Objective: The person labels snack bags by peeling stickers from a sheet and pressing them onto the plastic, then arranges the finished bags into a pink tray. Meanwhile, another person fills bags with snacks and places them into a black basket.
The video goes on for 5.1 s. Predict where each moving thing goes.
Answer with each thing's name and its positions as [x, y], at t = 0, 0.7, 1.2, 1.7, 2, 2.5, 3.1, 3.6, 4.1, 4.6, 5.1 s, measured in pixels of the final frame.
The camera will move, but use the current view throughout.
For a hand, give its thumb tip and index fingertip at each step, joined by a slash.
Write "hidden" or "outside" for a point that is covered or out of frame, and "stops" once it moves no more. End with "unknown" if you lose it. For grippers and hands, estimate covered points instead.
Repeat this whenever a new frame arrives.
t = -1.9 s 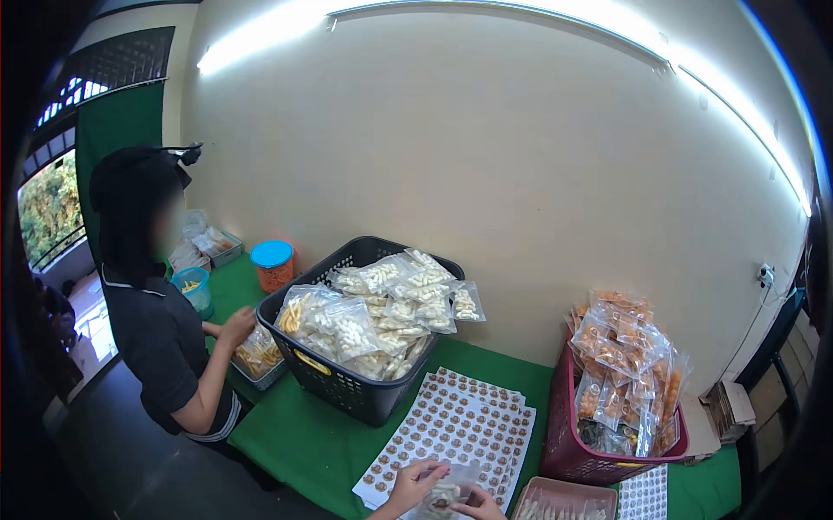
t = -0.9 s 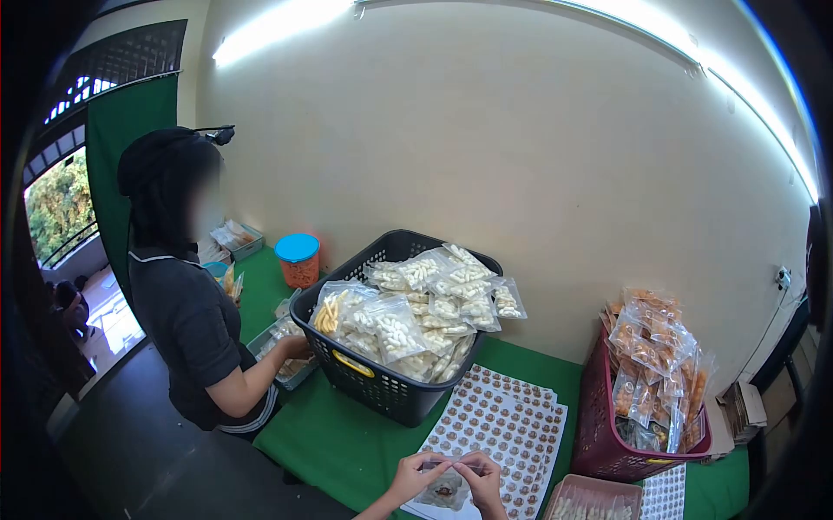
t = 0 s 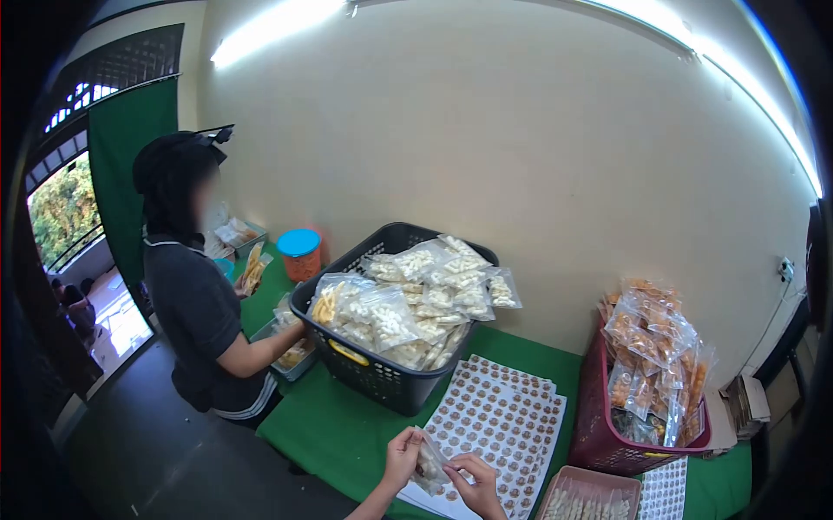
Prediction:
clear bag of white snacks: [428, 463] [535, 491] [565, 512] [571, 512] [594, 504] [652, 497] [635, 509] [620, 511] stops
left hand: [421, 434]/[426, 437] [531, 486]/[529, 479] [562, 501]/[557, 499] [560, 495]/[563, 496] [563, 503]/[555, 490] outside/[561, 507] stops
right hand: [449, 469]/[452, 465] [549, 484]/[556, 478] [577, 502]/[574, 501] [571, 515]/[563, 505] [594, 512]/[597, 502] [645, 506]/[655, 499] [632, 516]/[642, 511] [616, 516]/[627, 512] [613, 519]/[625, 514] outside/[627, 512] outside/[633, 515]

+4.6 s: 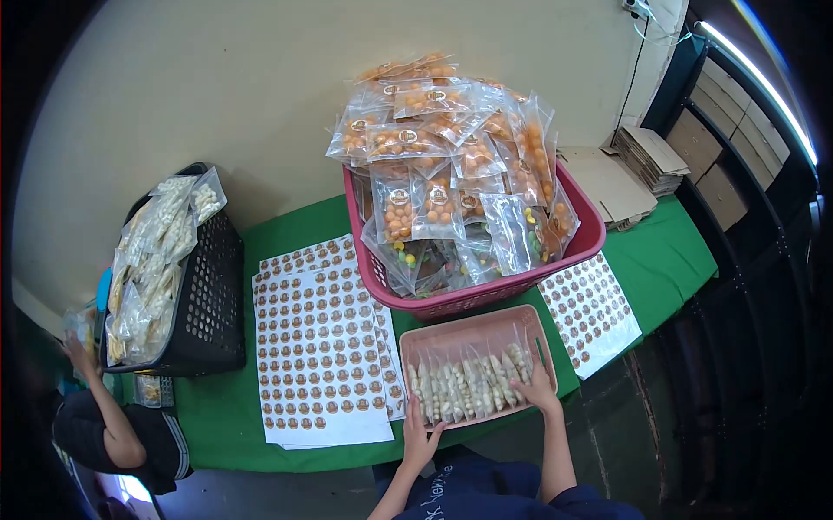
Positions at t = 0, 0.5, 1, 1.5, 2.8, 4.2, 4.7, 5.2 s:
clear bag of white snacks: [131, 321] [131, 321] [131, 321] [131, 321] [144, 359] [242, 411] [237, 414] [226, 411]
left hand: [445, 423]/[414, 399] [443, 425]/[415, 400] [419, 425]/[409, 400] [234, 420]/[240, 410] [198, 425]/[194, 401] [249, 434]/[241, 417] [244, 436]/[237, 421] [230, 435]/[224, 417]
right hand: [513, 383]/[535, 354] [512, 382]/[545, 356] [435, 388]/[438, 372] [233, 397]/[233, 381] [162, 373]/[156, 364] [322, 430]/[320, 419] [319, 432]/[317, 424] [321, 428]/[320, 429]

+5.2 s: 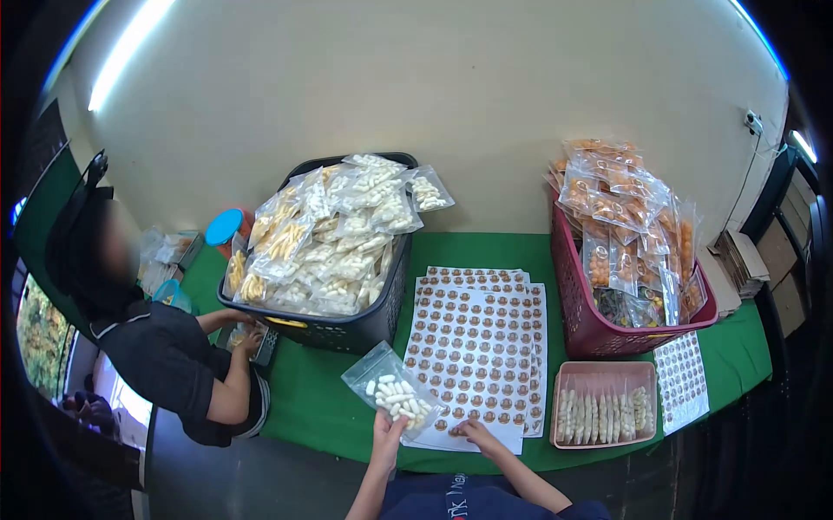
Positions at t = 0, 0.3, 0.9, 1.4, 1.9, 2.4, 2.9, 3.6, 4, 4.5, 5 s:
clear bag of white snacks: [393, 391] [417, 386] [448, 388] [446, 396] [437, 402] [430, 414] [442, 422] [447, 416] [439, 417] [427, 422] [396, 405]
round brown sticker: [456, 430] [465, 398] [447, 399] [445, 400] [441, 396] [434, 404] [443, 414] [447, 401] [448, 401] [447, 414] [431, 421]
left hand: [403, 416]/[393, 397] [416, 399]/[418, 393] [436, 398]/[439, 409] [436, 408]/[441, 404] [436, 419]/[430, 419] [429, 428]/[427, 420] [443, 442]/[440, 425] [439, 424]/[441, 417] [437, 434]/[432, 422] [422, 438]/[423, 423] [389, 408]/[392, 400]
right hand: [460, 431]/[458, 432] [475, 396]/[471, 391] [461, 395]/[467, 382] [457, 403]/[465, 393] [446, 414]/[458, 402] [457, 414]/[474, 397] [452, 425]/[454, 416] [451, 437]/[457, 415] [449, 431]/[449, 412] [430, 424]/[426, 420] [398, 410]/[399, 405]

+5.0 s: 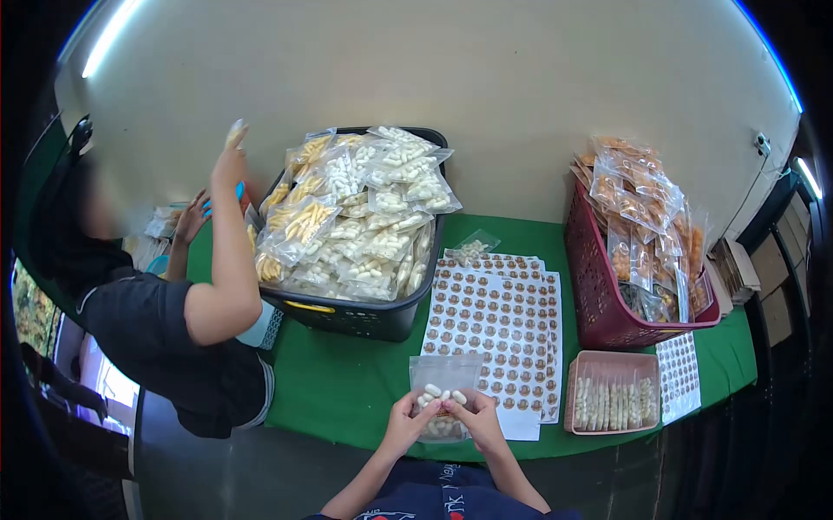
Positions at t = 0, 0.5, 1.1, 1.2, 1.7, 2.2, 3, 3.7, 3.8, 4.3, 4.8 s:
clear bag of white snacks: [444, 398] [413, 369] [430, 375] [433, 377] [444, 392] [431, 411] [489, 385] [584, 422] [595, 423] [597, 426] [595, 399]
round brown sticker: [442, 407] [411, 375] [425, 382] [429, 383] [438, 405] [425, 420] [488, 396] hidden hidden hidden hidden
left hand: [437, 402]/[437, 392] [405, 380]/[408, 368] [420, 384]/[424, 379] [421, 379]/[426, 376] [444, 377]/[445, 376] [438, 398]/[438, 397] [455, 379]/[460, 354] [585, 407]/[584, 406] [599, 408]/[597, 409] [596, 404]/[597, 408] [581, 373]/[588, 371]
right hand: [448, 403]/[445, 398] [417, 373]/[418, 370] [424, 386]/[431, 378] [427, 389]/[435, 379] [456, 378]/[457, 375] [447, 403]/[449, 399] [514, 377]/[512, 373] [598, 414]/[597, 411] [609, 413]/[606, 413] [616, 405]/[601, 408] [599, 419]/[593, 405]

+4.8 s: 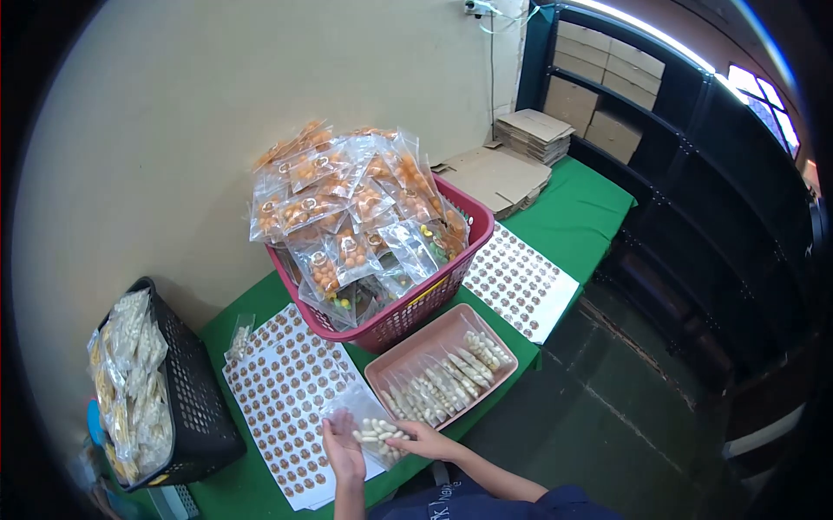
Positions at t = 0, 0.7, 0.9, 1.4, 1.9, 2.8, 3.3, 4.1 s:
clear bag of white snacks: [370, 429] [526, 303] [499, 327] [497, 353] [494, 355] [500, 352] [495, 342] [487, 325]
shallow pink tray: [441, 370] [441, 370] [441, 370] [441, 370] [441, 370] [441, 370] [443, 375] [449, 352]
left hand: [324, 422]/[338, 411] [476, 360]/[467, 349] [490, 348]/[481, 347] [487, 362]/[484, 371] [484, 354]/[467, 345] [483, 362]/[469, 359] [411, 397]/[385, 392] [428, 379]/[401, 374]
right hand: [389, 444]/[383, 428] [533, 319]/[537, 308] [505, 337]/[510, 326] [495, 365]/[500, 361] [495, 369]/[497, 363] [496, 351]/[502, 344] [474, 362]/[477, 336] [473, 330]/[477, 299]

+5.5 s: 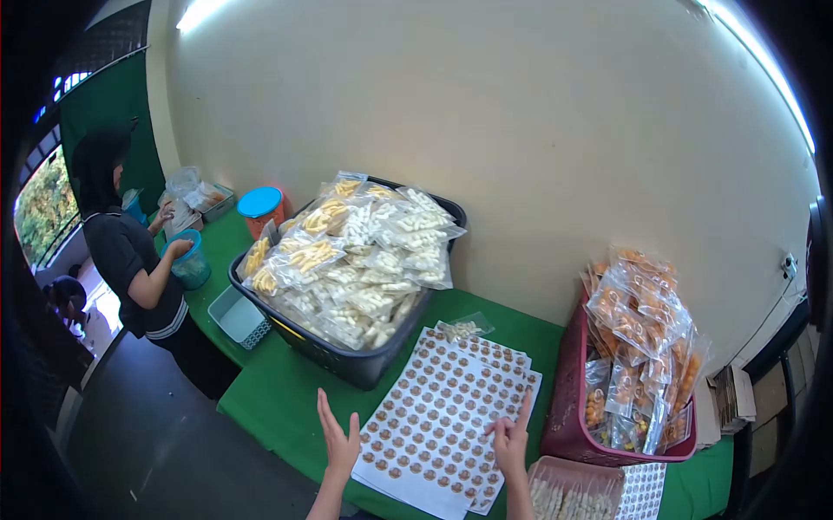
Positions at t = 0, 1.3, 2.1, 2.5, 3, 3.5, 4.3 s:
clear bag of white snacks: [465, 328] [470, 328] [426, 436] [421, 444] [374, 414] [343, 415] [343, 420]
left hand: [356, 416]/[323, 393] [279, 418]/[265, 402] [397, 441]/[402, 439] [375, 428]/[396, 433] [356, 404]/[371, 403] [336, 416]/[347, 409] [336, 425]/[342, 418]
right hand: [500, 423]/[530, 395] [449, 350]/[458, 338] [452, 444]/[461, 433] [448, 449]/[445, 448] [414, 463]/[415, 458] [396, 471]/[400, 462] [401, 472]/[401, 469]

